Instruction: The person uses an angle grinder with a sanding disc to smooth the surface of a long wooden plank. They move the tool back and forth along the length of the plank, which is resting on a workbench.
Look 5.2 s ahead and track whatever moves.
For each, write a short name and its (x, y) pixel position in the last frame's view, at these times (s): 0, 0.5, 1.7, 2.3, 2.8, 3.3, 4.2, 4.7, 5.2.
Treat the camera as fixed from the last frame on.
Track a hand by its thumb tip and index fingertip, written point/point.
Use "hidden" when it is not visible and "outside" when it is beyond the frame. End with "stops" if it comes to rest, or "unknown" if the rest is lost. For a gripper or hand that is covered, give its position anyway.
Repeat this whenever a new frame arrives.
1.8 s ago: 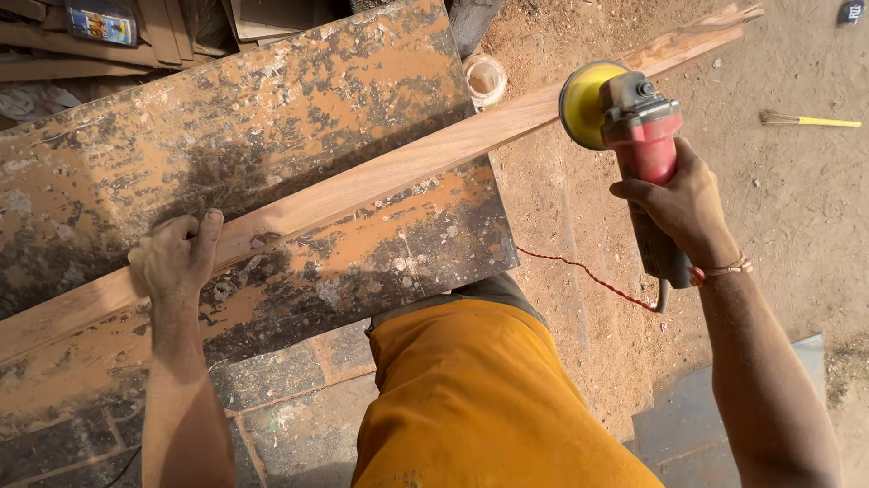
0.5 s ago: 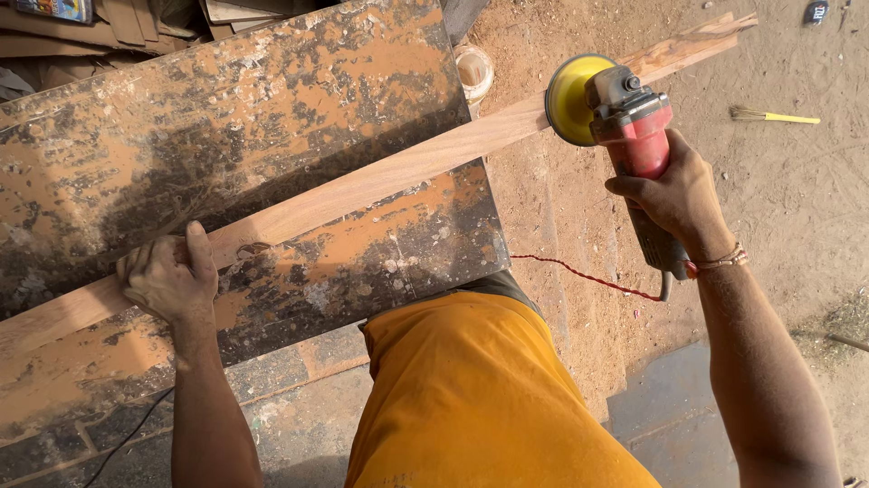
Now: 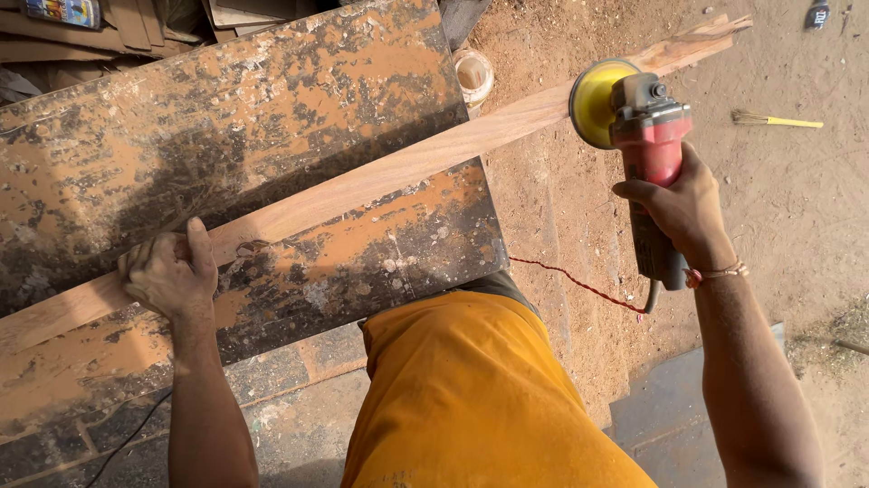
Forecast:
red angle grinder with yellow sanding disc: (652, 152) (479, 209) (708, 140) (466, 214) (600, 173) (424, 208) (693, 128) (744, 100) (719, 131)
long notched wooden plank: (323, 205) (320, 203) (320, 208) (317, 208) (319, 211) (304, 214) (326, 204) (315, 205) (313, 206)
left hand: (190, 210)/(186, 239) (192, 210)/(186, 233) (186, 211)/(182, 238) (192, 216)/(190, 236) (195, 214)/(192, 242) (182, 219)/(178, 233) (169, 235)/(165, 257) (163, 222)/(158, 260) (163, 223)/(156, 253)
right hand: (619, 189)/(650, 158) (484, 253)/(495, 194) (669, 174)/(698, 147) (476, 255)/(483, 207) (573, 208)/(606, 173) (448, 253)/(448, 202) (666, 167)/(698, 124) (707, 139)/(742, 112) (683, 165)/(719, 137)

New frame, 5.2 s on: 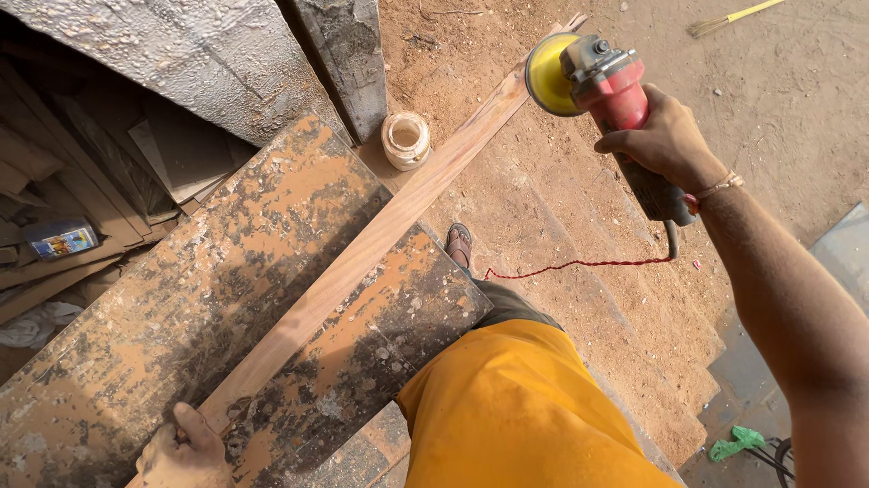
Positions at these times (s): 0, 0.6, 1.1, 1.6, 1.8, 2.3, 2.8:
red angle grinder with yellow sanding disc: (619, 104) (580, 146) (540, 163) (634, 92) (653, 77) (580, 136) (567, 151)
left hand: (175, 401)/(182, 427) (180, 398)/(195, 428) (182, 401)/(190, 434) (177, 405)/(188, 443) (175, 398)/(185, 435) (178, 398)/(194, 428) (183, 393)/(179, 417)
right hand: (601, 151)/(625, 108) (571, 191)/(589, 150) (550, 210)/(555, 168) (624, 140)/(644, 91) (639, 124)/(663, 76) (576, 179)/(584, 128) (570, 197)/(574, 144)

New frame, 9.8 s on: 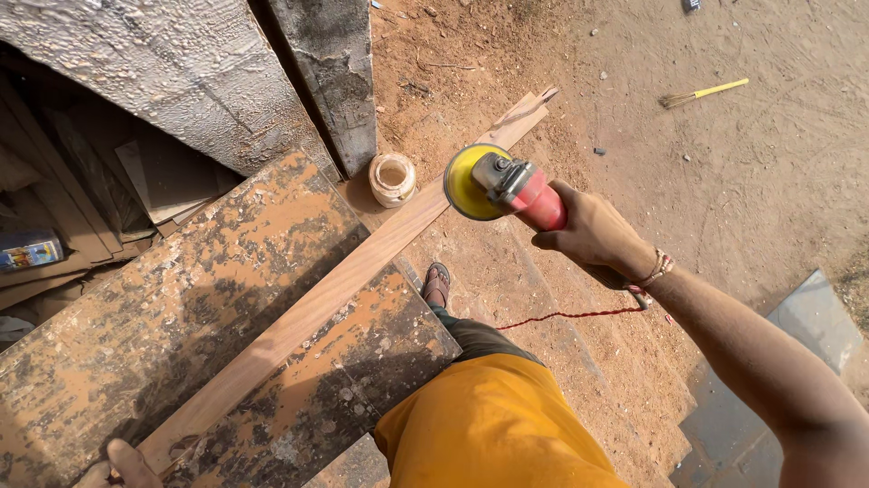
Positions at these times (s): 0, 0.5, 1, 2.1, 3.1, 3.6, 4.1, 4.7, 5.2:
red angle grinder with yellow sanding disc: (535, 202) (536, 180) (601, 157) (471, 240) (515, 245) (475, 372) (515, 418) (526, 461) (523, 455)
long notched wooden plank: hidden hidden (269, 353) (225, 393) (237, 388) (205, 421) (230, 437) (253, 460) outside
right hand: (536, 243)/(541, 193) (539, 222)/(542, 174) (583, 199)/(605, 166) (480, 283)/(480, 235) (510, 286)/(523, 242) (458, 409)/(472, 362) (493, 450)/(508, 410) outside/(514, 449) (503, 487)/(515, 448)

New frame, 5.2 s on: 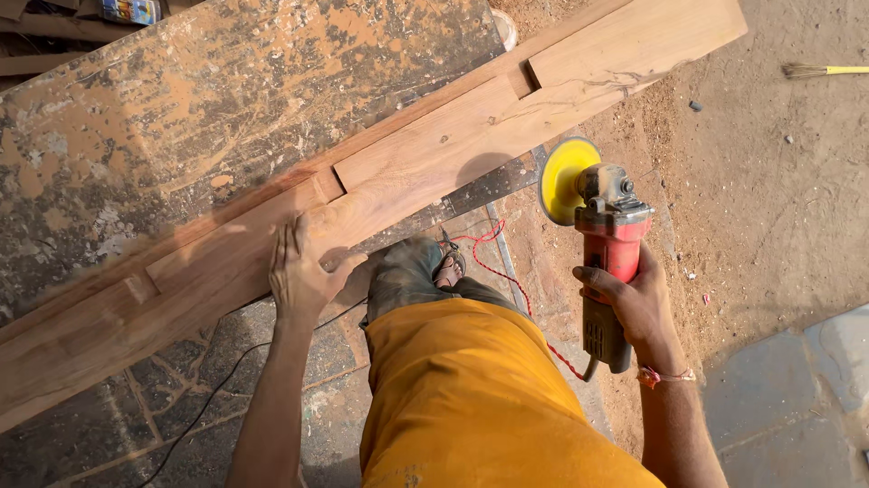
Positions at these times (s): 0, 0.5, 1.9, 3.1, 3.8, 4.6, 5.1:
red angle grinder with yellow sanding disc: (612, 249) (580, 249) (306, 371) (51, 472) outside outside (92, 474)
long notched wooden plank: (358, 198) (345, 202) (238, 268) (144, 260) (92, 257) (190, 249) (174, 263)
left hand: (350, 259)/(299, 213) (245, 277)/(196, 261) (186, 414)/(181, 390) outside outside outside outside
right hand: (583, 273)/(600, 249) (551, 270)/(566, 249) (290, 383)/(294, 368) (12, 475)/(57, 459) outside outside/(92, 487) (54, 484)/(99, 461)

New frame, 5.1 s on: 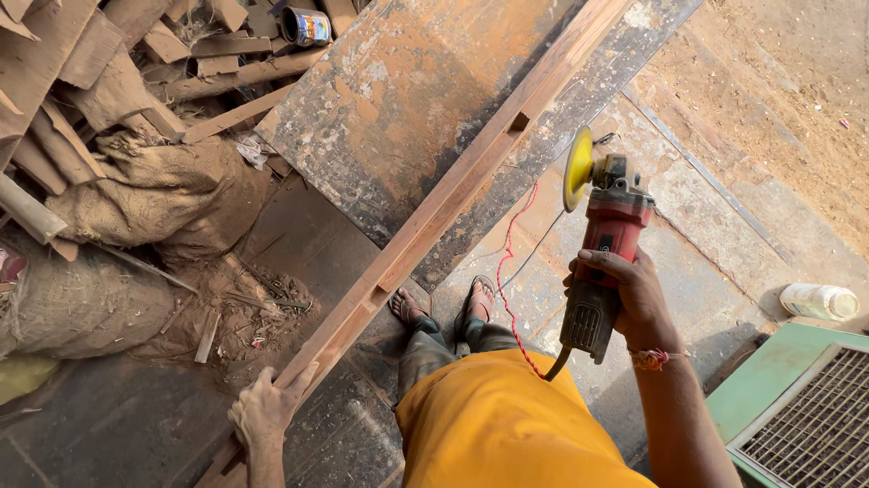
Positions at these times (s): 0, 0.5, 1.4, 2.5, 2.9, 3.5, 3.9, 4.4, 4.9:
red angle grinder with yellow sanding disc: (611, 236) (578, 223) (415, 317) (300, 459) (336, 419) (288, 477) (288, 472) (294, 466) (316, 449)
long notched wooden plank: (492, 146) (410, 233) stops
left hand: (309, 371)/(271, 371) (488, 319)/(485, 302) (464, 412)/(463, 385) (320, 449)/(326, 426) (360, 413)/(368, 393) (314, 467)/(319, 443) (310, 464)/(318, 441) (316, 457)/(325, 435) (338, 447)/(347, 423)
right hand: (586, 254)/(590, 246) (557, 257)/(565, 237) (422, 376)/(409, 334) (350, 476)/(318, 444) (379, 445)/(351, 414) outside/(308, 471) outside/(304, 464) outside/(308, 459) (353, 472)/(330, 443)

